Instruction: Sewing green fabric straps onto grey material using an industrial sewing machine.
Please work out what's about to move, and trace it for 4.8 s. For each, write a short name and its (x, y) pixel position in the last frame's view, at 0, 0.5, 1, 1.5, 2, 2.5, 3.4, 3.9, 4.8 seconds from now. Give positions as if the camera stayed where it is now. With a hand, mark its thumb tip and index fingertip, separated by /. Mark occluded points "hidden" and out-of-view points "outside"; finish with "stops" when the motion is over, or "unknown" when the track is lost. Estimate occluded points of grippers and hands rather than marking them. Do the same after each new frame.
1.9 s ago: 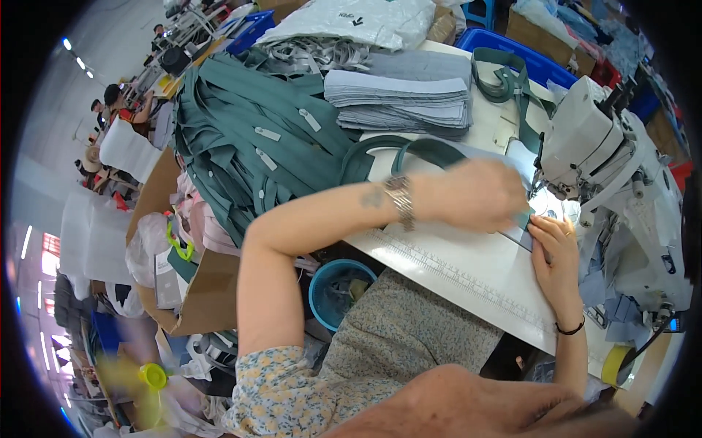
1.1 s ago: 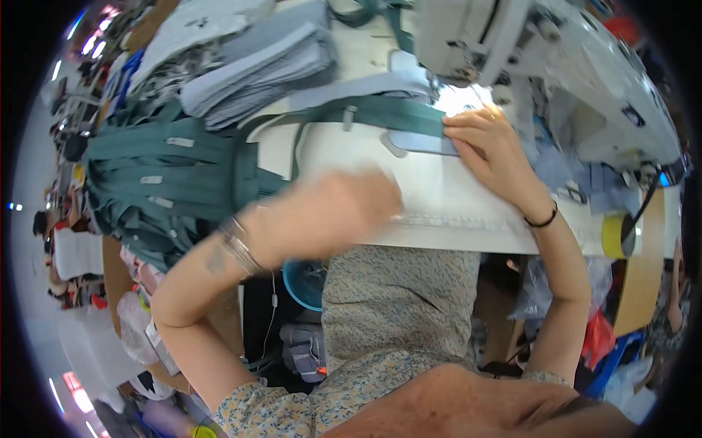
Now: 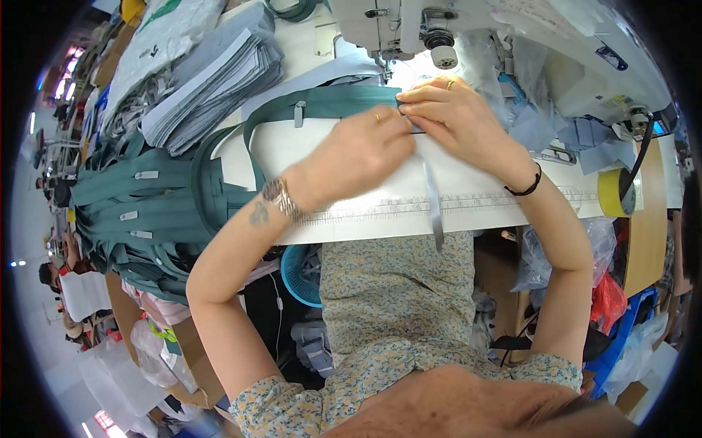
green zipper strap: (324, 102) (292, 106) (290, 106) (293, 102) (268, 107) (277, 107) (320, 98) (300, 111) (275, 100)
long grey fabric strip: (309, 79) (309, 79) (309, 79) (309, 79) (309, 79) (309, 79) (331, 71) (284, 74) (346, 74)
narrow grey ribbon: (432, 199) (401, 123) (390, 119) (394, 120) (393, 111) (392, 103) (351, 98) (333, 114) hidden
left hand: (395, 160)/(408, 149) (379, 122)/(372, 113) (365, 118)/(368, 112) (381, 119)/(377, 118) (358, 99)/(362, 90) (357, 114)/(372, 99) (289, 83)/(289, 81) (257, 80)/(250, 77) (353, 117)/(374, 101)
right hand: (413, 121)/(408, 109) (410, 120)/(404, 108) (410, 126)/(406, 112) (411, 124)/(407, 112) (413, 123)/(407, 113) (413, 124)/(408, 114) (416, 121)/(402, 106) (388, 121)/(384, 115) (417, 126)/(400, 109)

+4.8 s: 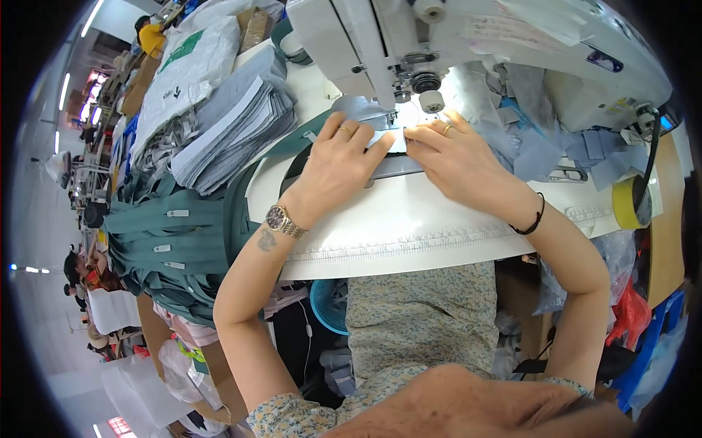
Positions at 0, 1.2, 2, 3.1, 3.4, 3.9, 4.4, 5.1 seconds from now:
green zipper strap: (294, 142) (297, 140) (293, 139) (301, 180) (329, 186) (269, 175) (284, 169) (282, 178)
long grey fabric strip: (360, 111) (352, 99) (342, 94) (390, 219) (425, 212) (382, 170) (413, 166) (408, 154)
left hand: (368, 155)/(386, 138) (380, 136)/(387, 125) (370, 129)/(386, 110) (402, 272)/(404, 244) (379, 261)/(370, 205) (340, 185)/(349, 159) (381, 153)/(392, 137) (377, 146)/(390, 134)
right hand: (429, 160)/(412, 144) (429, 155)/(414, 134) (427, 159)/(411, 140) (378, 172)/(360, 158) (401, 169)/(397, 162) (425, 162)/(399, 151) (421, 146)/(414, 137) (419, 138)/(412, 130)

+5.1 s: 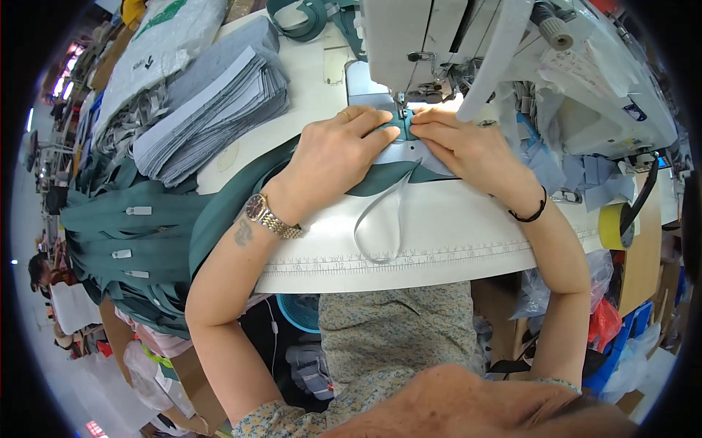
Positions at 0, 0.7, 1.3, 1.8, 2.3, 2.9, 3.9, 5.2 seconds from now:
green zipper strap: (263, 172) (354, 138) (329, 117) (286, 164) (303, 127) (303, 121) (291, 119) (269, 167)
long grey fabric strip: (411, 157) (362, 157) (336, 151) hidden hidden (367, 106) (360, 82) (298, 103)
narrow grey ribbon: (380, 224) (308, 173) (331, 125) hidden hidden hidden hidden hidden
left hand: (375, 144)/(392, 132) (316, 100)/(333, 89) (279, 138)/(295, 101) (350, 147)/(361, 106) (376, 164)/(388, 148) (377, 154)/(394, 134) (389, 134)/(391, 107) (280, 103)/(276, 115)
right hand: (423, 140)/(417, 131) (386, 125)/(396, 123) (379, 130)/(361, 109) (382, 154)/(376, 145) (408, 163)/(410, 154) (426, 144)/(428, 133) (441, 125)/(420, 102) (331, 166)/(322, 149)

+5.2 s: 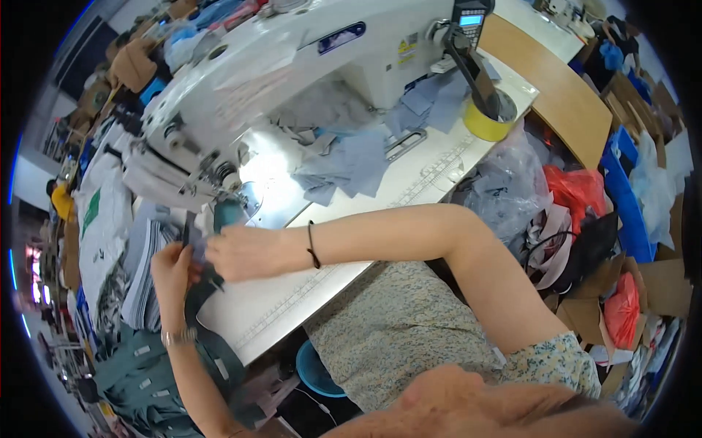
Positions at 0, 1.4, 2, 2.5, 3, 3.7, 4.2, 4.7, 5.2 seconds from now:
green zipper strap: (203, 290) (227, 311) (250, 339) (254, 342) (252, 334) (254, 331) (298, 288) (291, 298) (299, 289)
long grey fabric strip: (193, 239) (302, 286) (281, 255) (280, 258) (264, 241) (254, 230) (254, 224) (215, 214) (230, 207)
small grey fabric tab: hidden hidden hidden hidden hidden hidden (331, 139) (288, 196) (260, 233)
left hand: (187, 244)/(191, 253) (285, 279)/(274, 250) (253, 225)/(237, 206) (261, 235)/(251, 218) (256, 228)/(241, 213) (244, 222)/(245, 205) (241, 220)/(242, 207) (264, 227)/(257, 215) (253, 235)/(252, 219)
right hand: (235, 267)/(222, 259) (333, 290)/(299, 278) (280, 227)/(263, 222) (302, 255)/(280, 249) (301, 255)/(276, 250) (281, 227)/(257, 224) (346, 137)/(336, 131) (302, 201)/(291, 197) (296, 241)/(268, 238)

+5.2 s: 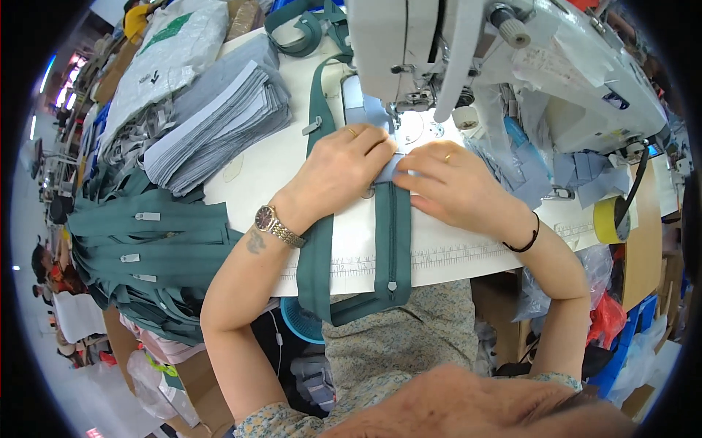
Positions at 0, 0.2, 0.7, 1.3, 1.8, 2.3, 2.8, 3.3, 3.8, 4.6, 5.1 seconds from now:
green zipper strap: (392, 246) (387, 249) (387, 250) (386, 238) (389, 232) (316, 196) (411, 211) (370, 195) (349, 213) (346, 217) (336, 215)
long grey fabric strip: (375, 118) (379, 127) (374, 125) (376, 121) (359, 94) (375, 157) (501, 189) (405, 230) (399, 211) (392, 191) (386, 161)
narrow grey ribbon: hidden hidden hidden hidden (329, 50) hidden hidden hidden hidden (333, 74) (322, 78)
left hand: (376, 161)/(389, 146) (366, 158)/(384, 138) (371, 158)/(388, 138) (375, 141)/(381, 112) (378, 138)/(382, 113) (385, 251)/(376, 240) (322, 228)/(354, 203) (367, 216)/(387, 180) (385, 166)/(386, 123) (387, 177)/(391, 137) (380, 150)/(378, 119)
right hand: (418, 199)/(400, 179) (413, 197)/(401, 185) (408, 198)/(397, 185) (407, 195)/(394, 168) (409, 195)/(395, 159) (400, 174)/(390, 138) (497, 246)/(501, 216) (430, 307)/(417, 296) (417, 187)/(409, 176) (421, 177)/(406, 151) (417, 207)/(406, 195)

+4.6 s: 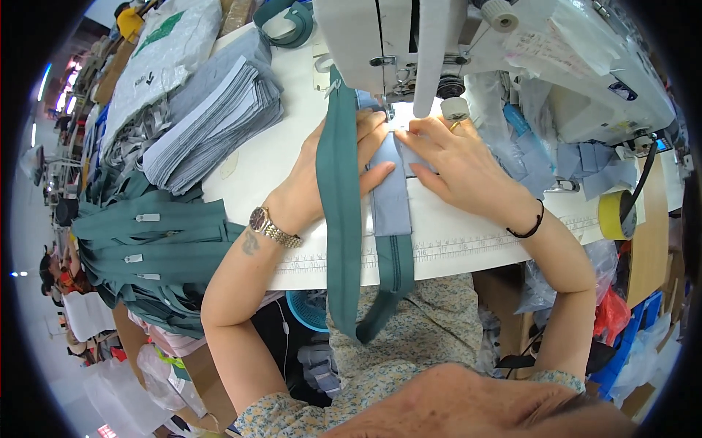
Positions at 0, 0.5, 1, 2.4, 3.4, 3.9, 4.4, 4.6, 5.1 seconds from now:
green zipper strap: (341, 208) (331, 206) (329, 198) (354, 168) (305, 51) (328, 86) hidden hidden hidden
long grey fabric strip: (388, 181) (381, 150) (379, 115) (357, 85) hidden hidden hidden hidden hidden
narrow grey ribbon: (322, 64) (311, 69) (318, 53) (324, 41) hidden hidden hidden hidden hidden
second grey fabric strip: hidden hidden hidden hidden (355, 111) (355, 111) (357, 107) (356, 112) (408, 198)
grey fabric patch: hidden hidden hidden hidden (597, 176) (597, 176) (599, 172) (594, 190) (483, 202)
left hand: (383, 167)/(385, 126) (375, 138)/(372, 107) (376, 156)/(384, 126) (349, 137)/(341, 112) (334, 73)/(339, 57) (311, 117)/(306, 81) (337, 107)/(340, 82) (339, 114)/(344, 96) (357, 208)/(369, 192)
right hand: (418, 165)/(402, 139) (414, 197)/(401, 185) (415, 189)/(400, 159) (414, 173)/(395, 138) (394, 161)/(384, 140) (531, 201)/(527, 185) (583, 187)/(585, 183) (574, 213)/(578, 214) (421, 252)/(424, 244)

